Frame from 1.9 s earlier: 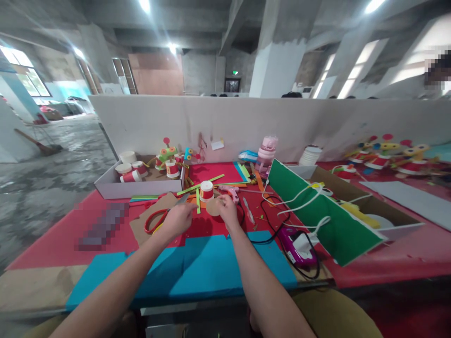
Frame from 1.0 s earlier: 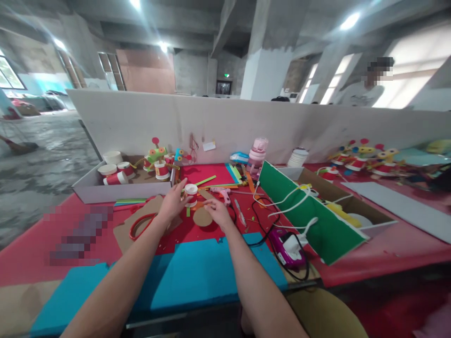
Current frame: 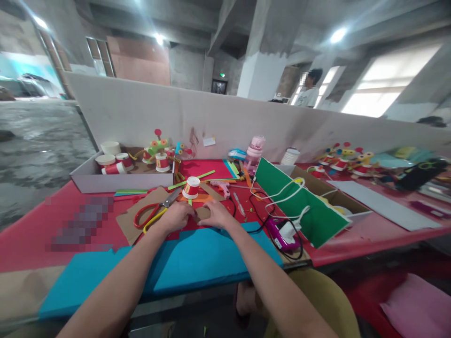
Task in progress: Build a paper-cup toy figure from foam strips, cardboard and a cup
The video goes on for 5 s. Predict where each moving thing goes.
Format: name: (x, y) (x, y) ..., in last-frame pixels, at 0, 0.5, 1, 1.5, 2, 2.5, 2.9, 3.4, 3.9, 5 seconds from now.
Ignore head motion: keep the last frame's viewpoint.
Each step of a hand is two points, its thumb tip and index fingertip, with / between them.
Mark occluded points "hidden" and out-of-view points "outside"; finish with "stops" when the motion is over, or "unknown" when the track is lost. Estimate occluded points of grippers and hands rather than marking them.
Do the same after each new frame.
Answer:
red and white paper cup: (192, 188) (194, 183) (201, 184) (200, 186) (201, 187) (198, 186) (193, 186) (198, 180) (196, 182) (193, 181)
round cardboard disc: (203, 213) (211, 188) (208, 187) (207, 188) (208, 189) (210, 190) (206, 191) (204, 190) (200, 191) (197, 190)
left hand: (184, 217)/(197, 219) (198, 187)/(193, 169) (204, 190)/(200, 173) (205, 193)/(200, 175) (205, 195)/(200, 176) (201, 192)/(193, 175) (195, 192)/(189, 174) (198, 193)/(183, 163) (193, 193)/(190, 169) (192, 192)/(188, 170)
right hand: (198, 226)/(202, 211) (212, 185)/(213, 184) (212, 182)/(207, 181) (211, 182)/(205, 181) (212, 182)/(206, 179) (214, 181)/(208, 182) (209, 186)/(205, 181) (209, 185)/(207, 180) (205, 187)/(206, 181) (234, 192)/(237, 191)

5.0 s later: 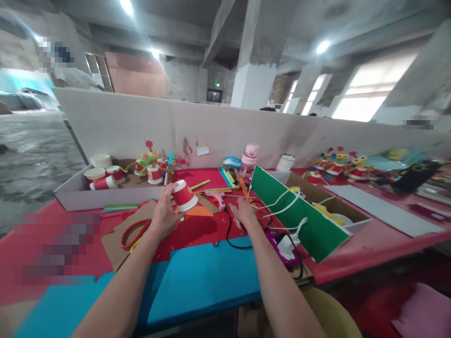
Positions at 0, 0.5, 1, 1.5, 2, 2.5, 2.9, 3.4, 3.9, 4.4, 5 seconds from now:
red and white paper cup: (184, 195) (186, 198) (184, 198) (178, 193) (169, 191) (170, 192) (177, 196) stops
round cardboard disc: (189, 205) (190, 208) (189, 208) (184, 202) (174, 200) (172, 196) (180, 200) stops
pink hot glue gun: (216, 198) (216, 198) (217, 198) (219, 185) (215, 191) (215, 193) (226, 197) (229, 190) (230, 194) (231, 197) (231, 193)
left hand: (183, 206)/(178, 185) (184, 210)/(181, 187) (183, 209)/(179, 186) (180, 203)/(171, 183) (176, 203)/(164, 181) (173, 197)/(165, 185) (179, 202)/(172, 187) stops
right hand: (230, 204)/(232, 202) (231, 209)/(236, 208) (222, 198)/(226, 201) (219, 193)/(221, 192) (213, 199)/(214, 199) (211, 197)/(212, 200) (224, 198)/(229, 202) (227, 191)/(228, 199) unknown

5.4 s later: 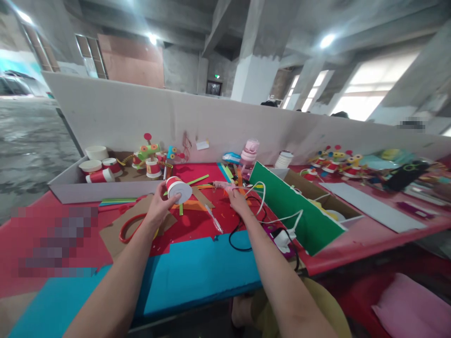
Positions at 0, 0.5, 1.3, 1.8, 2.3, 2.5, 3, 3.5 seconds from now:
red and white paper cup: (177, 190) (176, 190) (169, 184) (163, 184) (167, 182) (176, 186) (180, 190) (180, 191)
round cardboard disc: (180, 193) (179, 192) (176, 191) (168, 187) (175, 189) (183, 195) (196, 196) (197, 197)
pink hot glue gun: (226, 188) (217, 189) (216, 181) (206, 192) (204, 195) (211, 199) stops
left hand: (180, 195)/(173, 182) (179, 194)/(173, 181) (177, 194)/(160, 173) (169, 189)/(154, 176) (176, 191)/(156, 173) (184, 198)/(166, 175) (180, 191)/(174, 178) (181, 192)/(174, 178)
right hand: (229, 189)/(228, 192) (221, 192)/(220, 197) (209, 186)/(209, 190) (206, 196)/(207, 202) (198, 187)/(198, 191) (192, 188)/(187, 184) (186, 202)/(192, 186) (187, 204)/(191, 183)

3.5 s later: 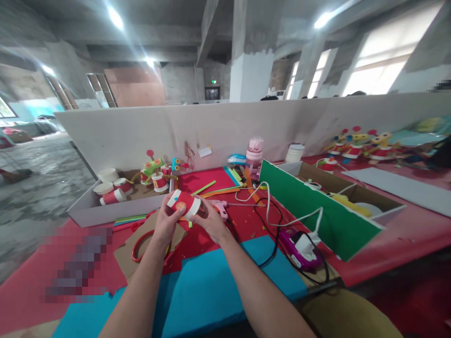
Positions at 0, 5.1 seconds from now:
red and white paper cup: (184, 205) (191, 214)
round cardboard disc: (202, 208) (193, 212)
left hand: (184, 206)/(177, 191) (186, 205)/(184, 206)
right hand: (191, 218)/(194, 194) (203, 202)/(195, 199)

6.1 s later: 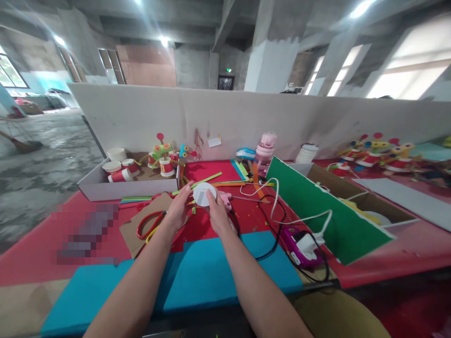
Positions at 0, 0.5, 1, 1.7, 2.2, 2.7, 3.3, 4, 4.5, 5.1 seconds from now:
red and white paper cup: (203, 197) (200, 199) (200, 198) (203, 200) (203, 201) (193, 197) (191, 192) (175, 190) (170, 188) (175, 190)
round cardboard disc: (204, 194) (202, 196) (201, 195) (204, 198) (204, 199) (195, 195) (194, 203) (179, 200) (173, 200) (178, 200)
pink hot glue gun: (225, 199) (225, 199) (225, 199) (225, 199) (225, 199) (225, 199) (222, 195) (217, 182) (199, 192) (238, 177)
left hand: (191, 186)/(196, 183) (193, 189)/(195, 180) (202, 197)/(197, 185) (206, 200)/(206, 189) (206, 200)/(206, 190) (198, 196)/(192, 181) (191, 200)/(188, 179) (174, 198)/(177, 181) (174, 199)/(172, 177) (177, 198)/(172, 176)
right hand: (208, 191)/(206, 184) (205, 193)/(203, 186) (206, 193)/(204, 185) (209, 192)/(207, 186) (208, 192)/(207, 186) (223, 187)/(214, 184) (223, 201)/(225, 201) (220, 184)/(221, 194) (201, 197)/(201, 202) (241, 177)/(228, 188)

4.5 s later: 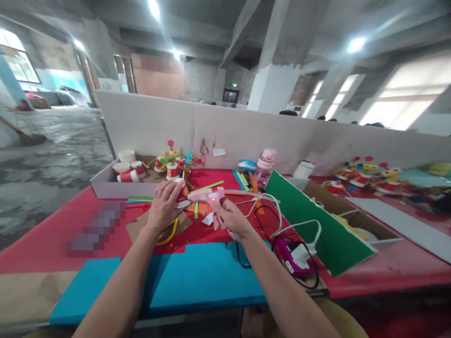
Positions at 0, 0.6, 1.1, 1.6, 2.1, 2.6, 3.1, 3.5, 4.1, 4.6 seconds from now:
pink hot glue gun: (209, 197) (245, 187) (244, 179) (256, 179) (211, 199) (206, 203) (207, 202) (208, 201) (213, 198) (215, 197)
right hand: (210, 201)/(209, 206) (247, 187)/(235, 196) (244, 187)/(244, 189) (252, 184)/(253, 189) (212, 205)/(212, 201) (208, 209)/(208, 203) (209, 208)/(211, 204) (211, 207)/(211, 198) (215, 203)/(214, 195) (218, 201)/(217, 197)

